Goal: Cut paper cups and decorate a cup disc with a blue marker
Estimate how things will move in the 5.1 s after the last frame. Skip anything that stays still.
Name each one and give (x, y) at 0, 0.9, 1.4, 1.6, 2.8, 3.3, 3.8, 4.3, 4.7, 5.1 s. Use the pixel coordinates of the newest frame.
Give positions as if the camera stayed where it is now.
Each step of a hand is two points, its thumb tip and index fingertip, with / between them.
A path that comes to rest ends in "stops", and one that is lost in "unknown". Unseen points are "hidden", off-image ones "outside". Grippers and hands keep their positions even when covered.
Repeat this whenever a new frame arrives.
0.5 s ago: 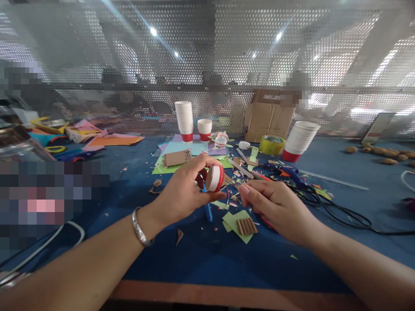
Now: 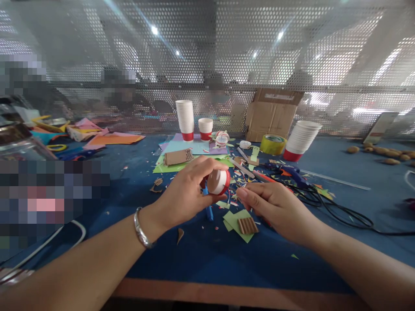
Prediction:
red and white cut paper cup base: (219, 181) (219, 185) (218, 180) (219, 181) (217, 181) (218, 180) (226, 200) (222, 207) (224, 209) (224, 217)
red-handled scissors: (255, 200) (257, 202) (254, 199) (254, 200) (252, 198) (253, 196) (253, 200) (247, 199) (248, 194) (254, 199)
left hand: (226, 196)/(226, 173) (227, 207)/(232, 172) (230, 200)/(227, 171) (230, 201)/(227, 171) (228, 198)/(228, 175) (228, 190)/(233, 182) (243, 208)/(236, 215) (238, 203)/(226, 217) (240, 207)/(235, 215) (241, 222)/(228, 221)
right hand: (237, 191)/(254, 212) (241, 187)/(258, 210) (237, 193)/(255, 212) (236, 193)/(256, 212) (231, 204)/(253, 211) (241, 200)/(247, 202) (246, 201)/(242, 200) (232, 206)/(239, 218) (234, 215)/(239, 216) (239, 220)/(247, 224)

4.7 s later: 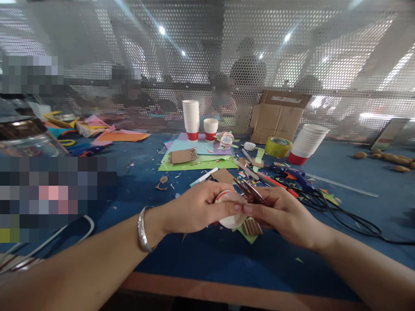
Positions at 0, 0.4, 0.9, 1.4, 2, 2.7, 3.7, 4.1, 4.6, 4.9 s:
red and white cut paper cup base: (231, 209) (231, 216) (232, 211) (227, 186) (230, 189) (234, 196) stops
red-handled scissors: (255, 195) (262, 200) (262, 194) (261, 192) (261, 196) (264, 202) (261, 203) (259, 202) stops
left hand: (248, 207)/(242, 215) (248, 222)/(234, 220) (251, 220)/(240, 216) (246, 192)/(241, 183) (244, 197)/(241, 196) (246, 203)/(247, 198) (246, 205)/(242, 204) (245, 205)/(241, 207) (244, 208)/(239, 210) (246, 203)/(236, 207)
right hand: (241, 215)/(246, 216) (248, 220)/(254, 224) (247, 206)/(251, 218) (250, 193)/(253, 199) (247, 201)/(249, 193) (247, 207)/(256, 208) (246, 204)/(260, 212) (244, 204)/(258, 212) (245, 206)/(263, 215) (243, 200)/(257, 211)

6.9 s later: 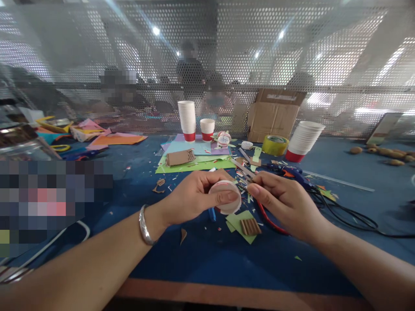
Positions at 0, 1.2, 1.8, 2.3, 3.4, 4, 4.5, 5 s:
red-handled scissors: (259, 190) (255, 193) (256, 195) (257, 194) (257, 195) stops
right hand: (248, 185)/(257, 199) (241, 192)/(248, 205) (243, 195)/(252, 208) (243, 191)/(249, 203) (245, 195)/(257, 207) (246, 196)/(258, 207) (246, 197)/(254, 206) (247, 199)/(255, 210)

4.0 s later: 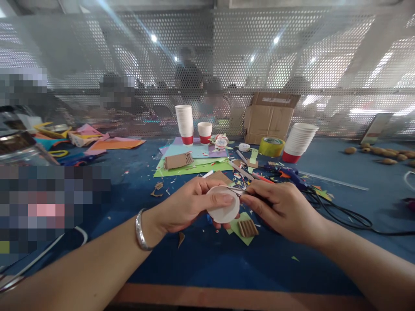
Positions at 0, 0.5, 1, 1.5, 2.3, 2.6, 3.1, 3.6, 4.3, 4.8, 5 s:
red and white cut paper cup base: (223, 204) (223, 202) (224, 205) (220, 194) (225, 198) (226, 200) (225, 204) (224, 201) (219, 197) (218, 191) (215, 191)
left hand: (236, 197)/(235, 209) (236, 197)/(232, 205) (238, 199)/(234, 207) (232, 189)/(229, 196) (235, 201)/(239, 198) (237, 203)/(235, 206) (238, 204)/(229, 212) (237, 199)/(235, 205) (233, 193)/(231, 199) (231, 186)/(229, 191) (228, 187)/(225, 190)
right hand: (242, 198)/(254, 209) (241, 199)/(250, 207) (242, 201)/(251, 212) (243, 191)/(251, 201) (241, 204)/(250, 211) (242, 204)/(250, 210) (242, 204)/(258, 216) (243, 188)/(255, 205) (238, 195)/(247, 207) (240, 190)/(250, 201) (240, 191)/(251, 202)

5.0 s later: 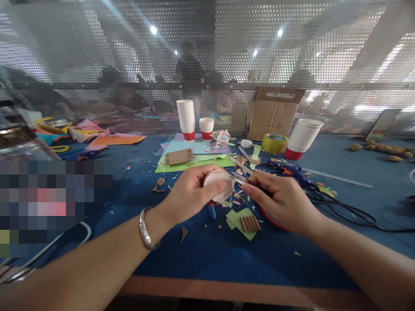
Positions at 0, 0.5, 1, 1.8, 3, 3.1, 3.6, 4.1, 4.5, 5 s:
red and white cut paper cup base: (218, 186) (218, 187) (220, 191) (228, 192) (227, 203) stops
left hand: (231, 182)/(228, 185) (229, 192)/(225, 195) (237, 193)/(233, 198) (242, 197)/(230, 196) (241, 202)/(225, 199) (242, 203)/(226, 201) (240, 203)/(226, 202) (240, 196)/(234, 202) (240, 196)/(234, 201) (238, 202)/(235, 205)
right hand: (243, 186)/(254, 197) (241, 190)/(257, 203) (244, 190)/(252, 202) (244, 199)/(254, 204) (242, 199)/(255, 209) (242, 199)/(256, 209) (239, 200)/(248, 209) (240, 197)/(248, 206) (240, 196)/(250, 207) (242, 198)/(251, 209)

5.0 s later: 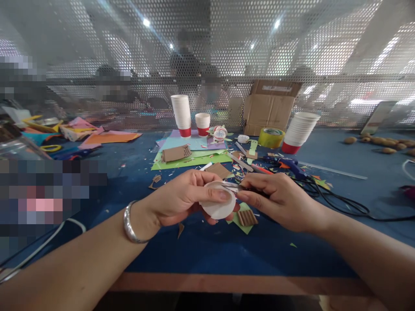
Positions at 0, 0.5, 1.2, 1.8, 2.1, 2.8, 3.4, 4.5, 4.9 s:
red and white cut paper cup base: (219, 200) (217, 193) (222, 197) (217, 195) (212, 180) (214, 179) (211, 174) (218, 174) (219, 174)
left hand: (233, 197)/(231, 200) (232, 188)/(228, 193) (238, 192)/(231, 196) (234, 190)/(231, 197) (226, 178)/(221, 183) (217, 180)/(217, 186) (215, 175)/(214, 178) (216, 178)/(211, 189) (213, 182)/(215, 193)
right hand: (238, 193)/(247, 204) (239, 189)/(247, 196) (238, 190)/(249, 201) (240, 182)/(247, 196) (240, 185)/(252, 193) (234, 193)/(253, 208) (236, 189)/(255, 205) (242, 180)/(259, 203) (242, 182)/(262, 210)

